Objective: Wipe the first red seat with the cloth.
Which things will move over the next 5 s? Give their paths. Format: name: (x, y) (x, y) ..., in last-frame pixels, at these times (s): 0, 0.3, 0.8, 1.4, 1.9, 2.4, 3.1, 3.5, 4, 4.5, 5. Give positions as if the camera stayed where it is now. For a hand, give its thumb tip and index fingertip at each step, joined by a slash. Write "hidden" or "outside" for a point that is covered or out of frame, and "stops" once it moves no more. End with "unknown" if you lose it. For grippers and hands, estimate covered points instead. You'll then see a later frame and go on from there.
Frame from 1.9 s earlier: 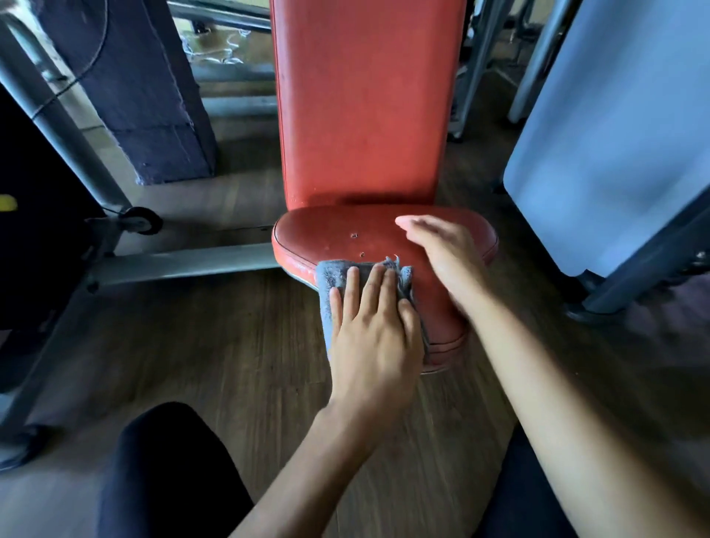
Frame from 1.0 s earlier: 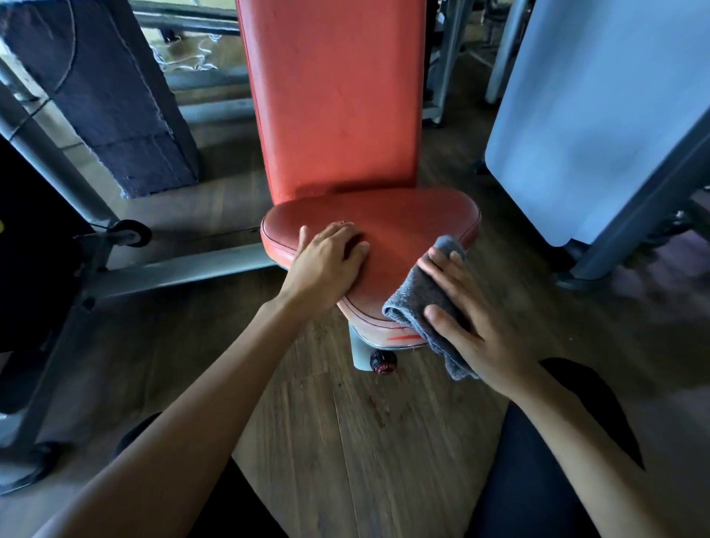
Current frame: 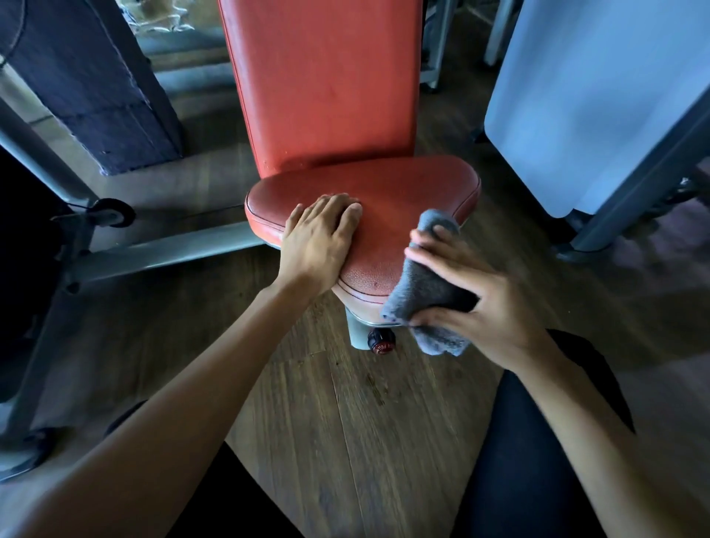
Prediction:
gray cleaning cloth: (428, 288) (439, 292) (441, 291) (426, 309) (415, 309) (424, 267) (434, 286) (423, 294) (441, 265) (430, 242) (471, 198)
left hand: (352, 207)/(358, 203) (354, 208)/(361, 202) (358, 210)/(360, 201) (362, 208)/(359, 206) (377, 210)/(375, 196) (387, 206)/(379, 189) (388, 204)/(381, 187) (384, 204)/(379, 188) (391, 208)/(384, 192) (425, 174)/(424, 157) (445, 160)/(439, 144)
right hand: (410, 314)/(413, 247) (421, 316)/(420, 248) (426, 315)/(423, 244) (425, 295)/(466, 253) (433, 268)/(456, 245) (433, 218)/(445, 211) (426, 230)/(442, 211) (433, 228)/(429, 232) (428, 213)/(459, 205) (434, 216)/(476, 203) (460, 186)/(496, 181)

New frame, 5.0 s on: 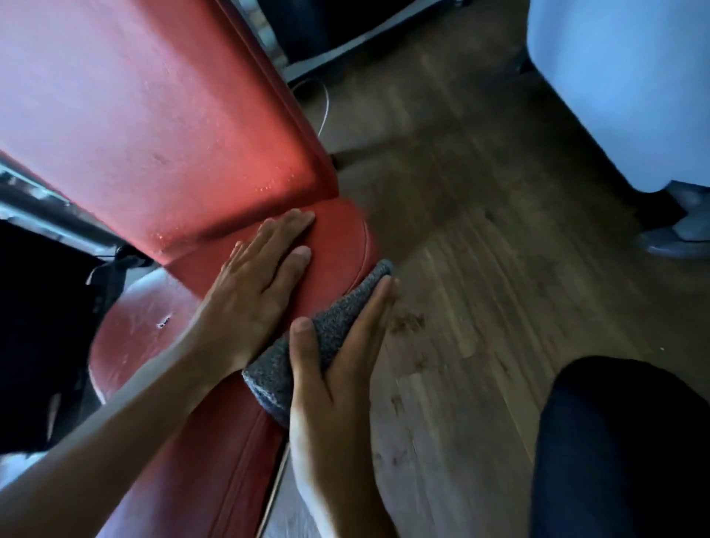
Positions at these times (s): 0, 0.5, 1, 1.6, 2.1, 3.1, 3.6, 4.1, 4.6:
gray cleaning cloth: (322, 338) (350, 330) (360, 289) (347, 338) (355, 295) (363, 315) (362, 307) (222, 417) (216, 330)
left hand: (302, 251)/(313, 206) (309, 243)/(318, 202) (303, 241)/(313, 202) (307, 243)/(301, 220) (307, 239)/(303, 216) (310, 240)/(305, 216) (304, 238)/(299, 214) (140, 339)/(158, 318) (131, 357)/(157, 316)
right hand: (296, 323)/(391, 278) (349, 285)/(380, 232) (355, 196)/(343, 193) (366, 268)/(385, 233) (362, 223)/(361, 197) (367, 269)/(376, 229) (352, 221)/(348, 203) (89, 504)/(181, 365) (162, 379)/(172, 311)

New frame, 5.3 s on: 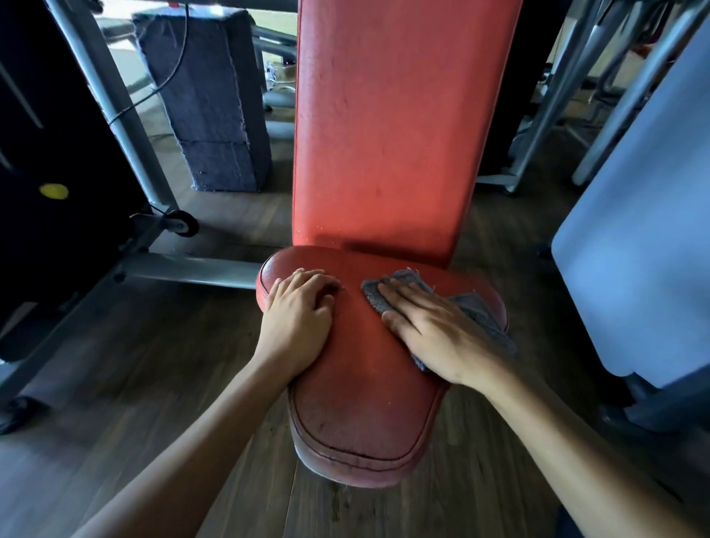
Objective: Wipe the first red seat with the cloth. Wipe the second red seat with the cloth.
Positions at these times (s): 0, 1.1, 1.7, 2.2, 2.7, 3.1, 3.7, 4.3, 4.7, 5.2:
gray cleaning cloth: (433, 311) (428, 391) hidden hidden hidden hidden hidden outside outside outside
left hand: (329, 298)/(340, 283) (283, 361)/(317, 326) unknown
right hand: (384, 308)/(379, 275) (421, 349)/(413, 315) unknown

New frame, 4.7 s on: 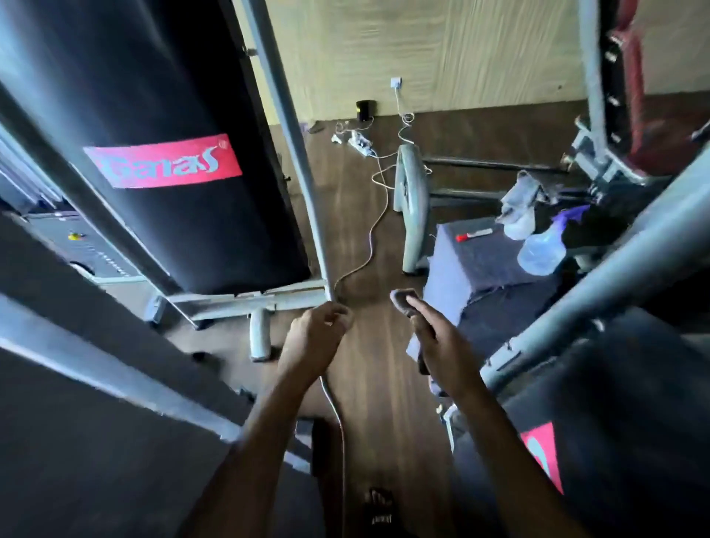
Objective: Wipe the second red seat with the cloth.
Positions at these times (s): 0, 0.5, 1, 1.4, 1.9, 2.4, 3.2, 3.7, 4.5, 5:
gray cleaning cloth: (408, 311) (390, 167) (390, 90) (358, 61) (288, 44) (224, 68) (223, 115) (240, 162) (239, 165) (237, 169)
left hand: (350, 319)/(360, 317) (349, 171)/(355, 173) (361, 102)/(366, 100) (341, 71)/(343, 70) (273, 53)/(275, 51) (226, 76)/(223, 78) (244, 114)/(241, 118) (263, 159)/(264, 164) (264, 167)/(268, 171) (264, 167)/(268, 171)
right hand: (416, 316)/(405, 298) (394, 167)/(390, 160) (392, 87)/(389, 86) (362, 62)/(358, 60) (290, 43)/(284, 43) (224, 66)/(219, 68) (223, 113)/(224, 118) (244, 159)/(241, 162) (244, 162)/(239, 169) (243, 168)/(239, 175)

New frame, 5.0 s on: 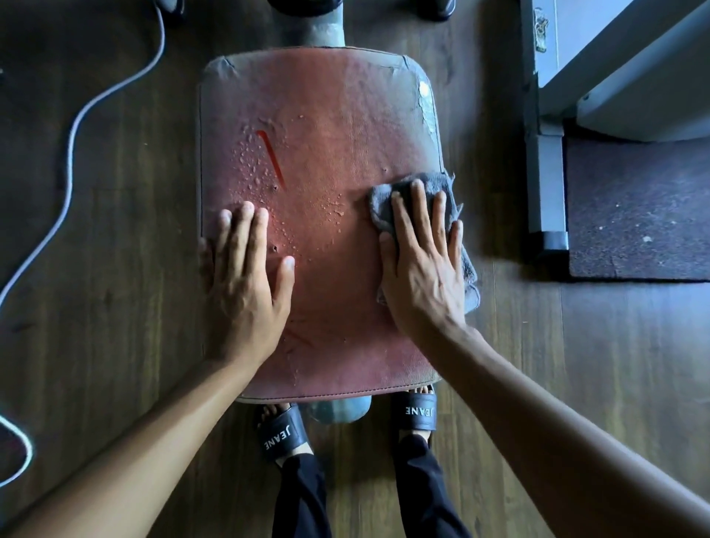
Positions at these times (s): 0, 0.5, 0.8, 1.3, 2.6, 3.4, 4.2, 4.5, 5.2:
gray cleaning cloth: (424, 238) (414, 274) (407, 293) (388, 194) (353, 90) (371, 180) (351, 243) (327, 239) (326, 242)
left hand: (284, 256)/(256, 212) (285, 254)/(256, 211) (284, 255)/(255, 211) (278, 254)/(256, 213) (273, 256)/(259, 217) (272, 258)/(257, 217) (376, 230)/(332, 194) (339, 222)/(282, 200) (346, 239)/(295, 197)
right hand: (391, 237)/(402, 194) (380, 286)/(387, 243) (367, 306)/(378, 260) (340, 197)/(354, 153) (302, 89)/(302, 49) (326, 196)/(331, 150) (370, 140)/(380, 98) (368, 146)/(381, 98) (363, 146)/(375, 95)

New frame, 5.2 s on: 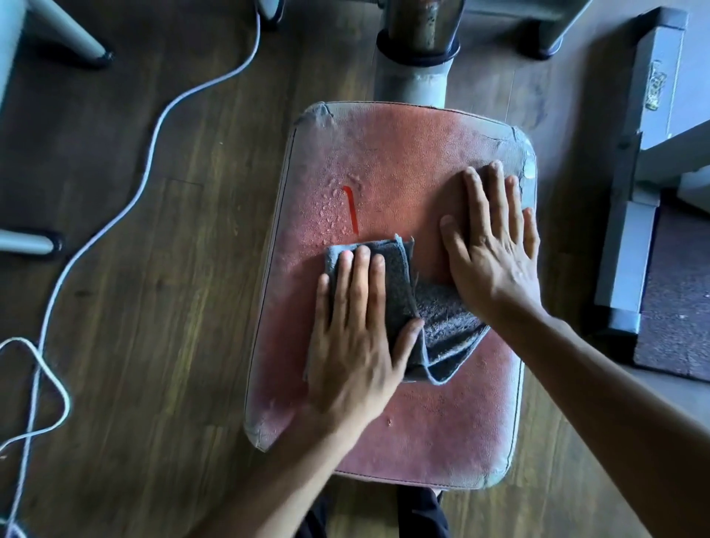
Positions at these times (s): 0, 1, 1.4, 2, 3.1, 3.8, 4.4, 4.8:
gray cleaning cloth: (390, 313) (376, 278) (361, 269) (351, 247) (339, 232) (337, 205) (336, 317) (326, 332)
left hand: (412, 314)/(368, 258) (389, 282)/(363, 219) (405, 277)/(361, 203) (394, 252)/(357, 193) (392, 221)/(359, 168) (370, 189)/(345, 145) (374, 313)/(366, 260) (364, 327)/(347, 275)
right hand: (450, 220)/(474, 167) (453, 222)/(475, 171) (455, 220)/(478, 173) (453, 220)/(478, 172) (453, 221)/(478, 173) (453, 221)/(477, 173) (446, 288)/(467, 240) (447, 285)/(465, 237)

